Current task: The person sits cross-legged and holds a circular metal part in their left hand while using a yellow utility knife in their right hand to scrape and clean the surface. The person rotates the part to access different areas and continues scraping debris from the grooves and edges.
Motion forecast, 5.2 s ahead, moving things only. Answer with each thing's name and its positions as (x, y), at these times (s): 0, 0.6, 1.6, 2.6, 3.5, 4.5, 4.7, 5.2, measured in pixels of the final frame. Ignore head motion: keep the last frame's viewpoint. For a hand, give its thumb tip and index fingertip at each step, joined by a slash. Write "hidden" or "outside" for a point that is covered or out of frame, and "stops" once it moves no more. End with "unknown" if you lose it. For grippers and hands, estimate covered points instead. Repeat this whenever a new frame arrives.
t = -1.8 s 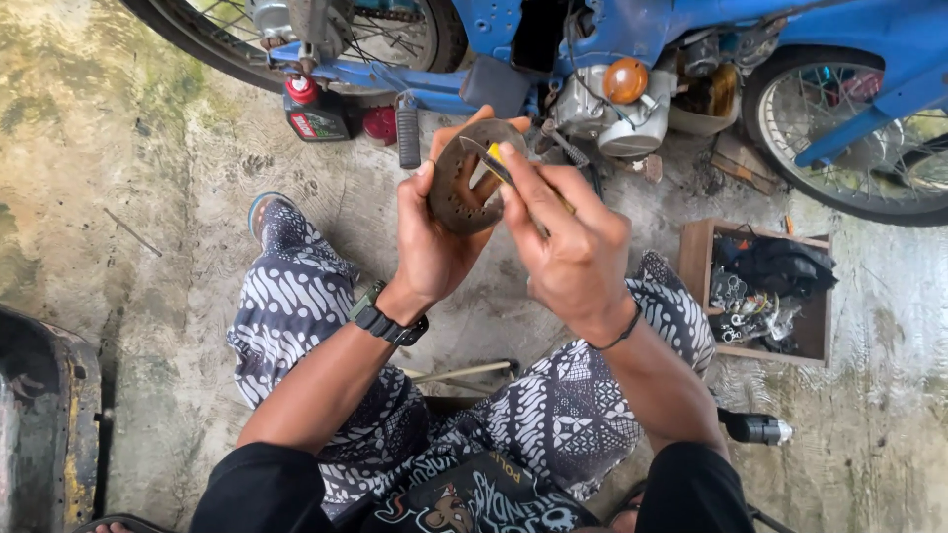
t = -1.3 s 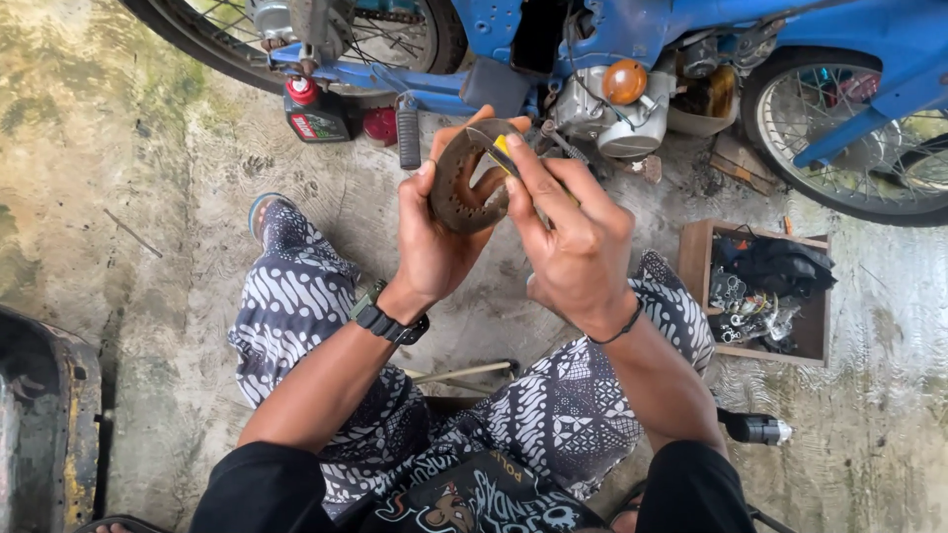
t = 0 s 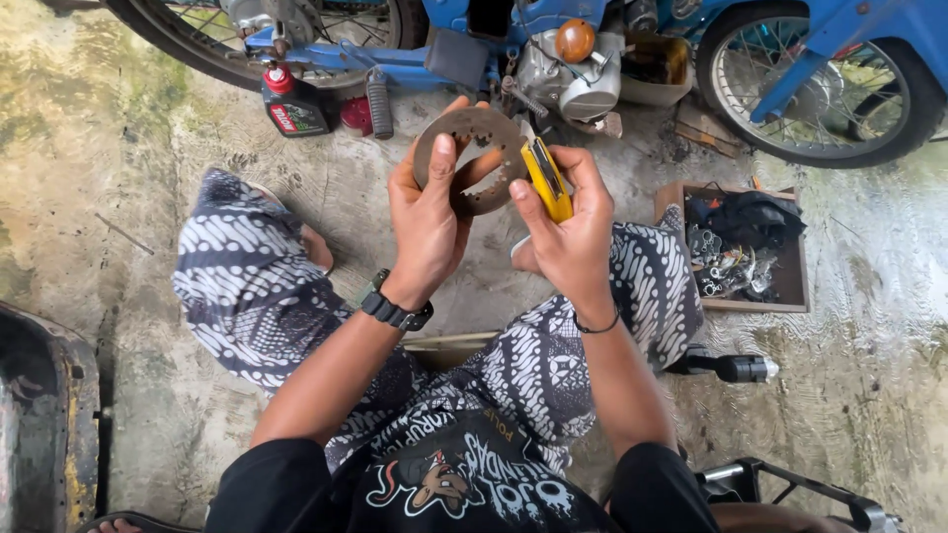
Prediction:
round metal clutch plate: (468, 160) (488, 239) (492, 264) (479, 260) (477, 267) (460, 198) (460, 189) (450, 163)
yellow utility knife: (545, 175) (566, 219) (548, 276) (510, 283) (525, 276) (484, 233) (475, 226) (479, 188)
left hand: (446, 141)/(465, 103) (420, 219)/(506, 192) (448, 238)/(516, 202) (431, 238)/(499, 202) (431, 243)/(499, 209) (412, 184)/(475, 136) (411, 174)/(476, 125) (401, 148)/(462, 105)
right hand: (516, 183)/(536, 158) (534, 231)/(553, 210) (533, 281)/(547, 256) (499, 288)/(513, 257) (514, 284)/(528, 254) (476, 244)/(485, 219) (467, 242)/(474, 211) (473, 201)/(475, 170)

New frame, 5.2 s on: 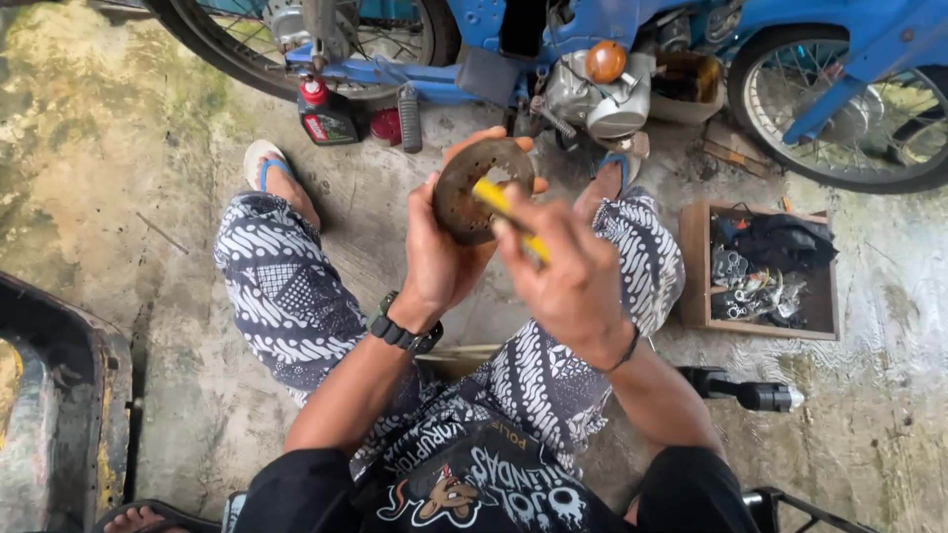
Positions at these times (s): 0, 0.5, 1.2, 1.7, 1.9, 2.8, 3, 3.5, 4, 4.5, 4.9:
yellow utility knife: (510, 216) (535, 182) (532, 176) (500, 203) (523, 192) (519, 226) (517, 225) (492, 220) (505, 198) (498, 199) (493, 199)
left hand: (436, 175)/(498, 135) (441, 161)/(502, 119) (437, 159)/(502, 117) (433, 161)/(498, 120) (435, 167)/(497, 127) (446, 181)/(507, 141) (443, 181)/(503, 143) (431, 182)/(485, 145) (429, 184)/(481, 148) (413, 176)/(473, 144) (414, 185)/(462, 141)
right hand: (503, 229)/(507, 199) (530, 189)/(540, 167) (522, 183)/(531, 154) (495, 213)/(501, 192) (508, 207)/(511, 182) (515, 234)/(522, 219) (511, 233)/(518, 211) (485, 228)/(491, 212) (496, 204)/(504, 187) (491, 202)/(500, 187) (485, 203)/(493, 185)

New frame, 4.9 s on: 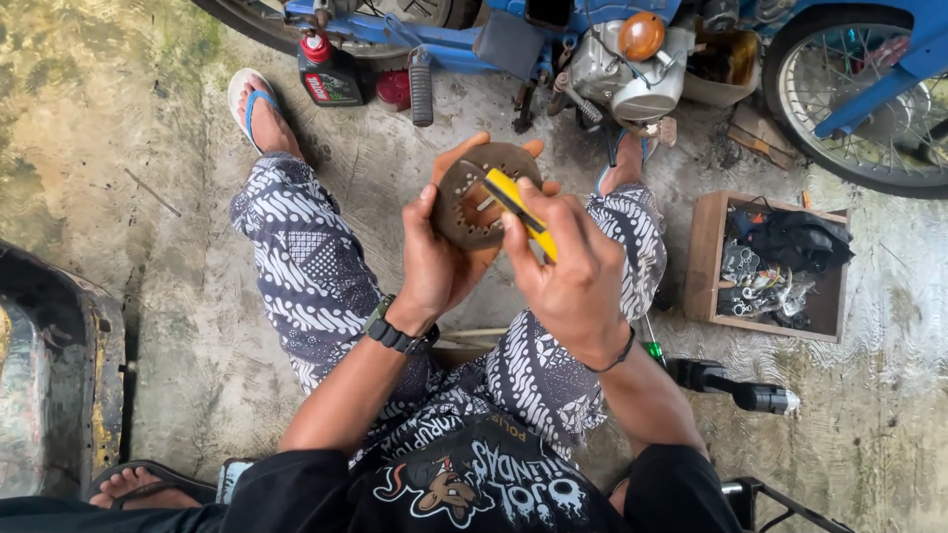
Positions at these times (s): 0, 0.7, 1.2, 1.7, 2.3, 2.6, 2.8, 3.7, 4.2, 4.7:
round metal clutch plate: (484, 194) (480, 202) (471, 203) (470, 206) (471, 206) (472, 207) (471, 207) (433, 81) (418, 82) (423, 82)
yellow utility knife: (518, 210) (525, 215) (497, 231) (497, 230) (484, 236) (501, 227) (490, 234) (545, 33) (541, 81) (532, 165)
left hand: (429, 185)/(485, 136) (419, 188)/(470, 145) (409, 185)/(477, 163) (406, 189)/(490, 149) (414, 188)/(460, 194) (416, 190)/(462, 196) (416, 188)/(460, 193) (374, 48)/(456, 30) (359, 53)/(431, 22) (377, 45)/(435, 12)
right hand: (509, 213)/(519, 194) (515, 221)/(526, 206) (491, 241)/(501, 230) (488, 242)/(496, 217) (478, 252)/(485, 231) (496, 236)/(501, 215) (485, 248)/(491, 223) (541, 43)/(548, 22) (547, 95)/(547, 84) (520, 182)/(542, 171)

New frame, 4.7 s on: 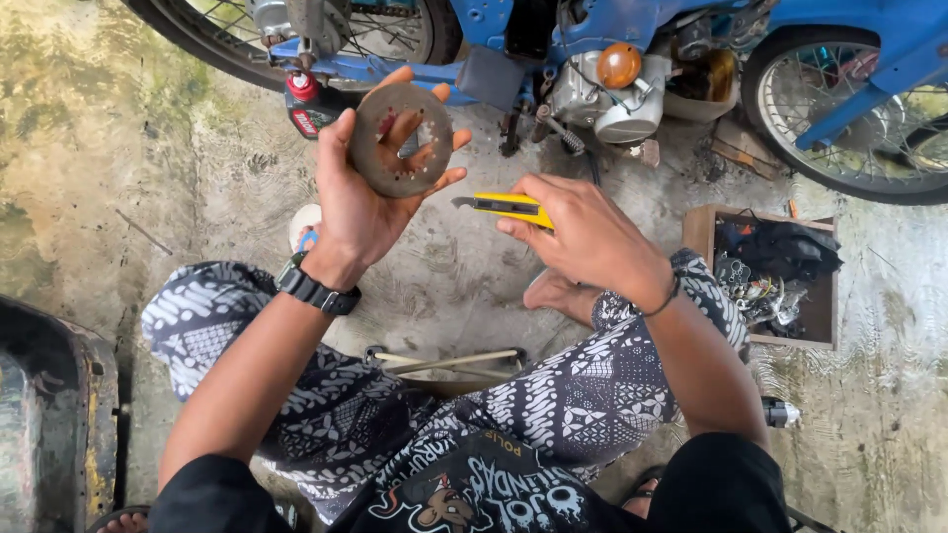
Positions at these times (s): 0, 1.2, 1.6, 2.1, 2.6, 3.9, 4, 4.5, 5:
round metal clutch plate: (400, 139) (463, 172) (472, 178) stops
yellow utility knife: (512, 209) (491, 203) (506, 186) (502, 191) (492, 197) (493, 201) (504, 184) stops
left hand: (353, 110)/(410, 73) (428, 145)/(483, 122) (434, 151)/(489, 127) (435, 149)/(497, 127) (416, 142)/(497, 131) (397, 130)/(486, 130) (396, 133)/(498, 135) (398, 132)/(501, 139) (399, 126)/(508, 143)
right hand: (501, 226)/(523, 214) (490, 212)/(477, 179) (507, 199)/(497, 164) (501, 206)/(487, 168) (489, 215)/(476, 180) (488, 219)/(472, 186) (500, 203)/(487, 169) stops

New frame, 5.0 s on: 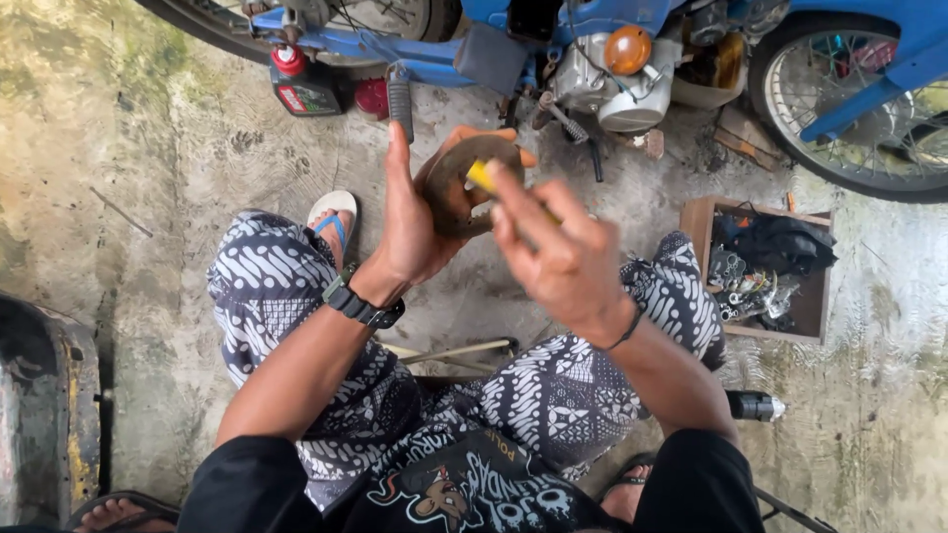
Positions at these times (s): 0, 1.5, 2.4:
yellow utility knife: (505, 192) (486, 213) (484, 214)
right hand: (503, 211)/(491, 175) (484, 229)/(469, 198) (480, 234)/(467, 198)

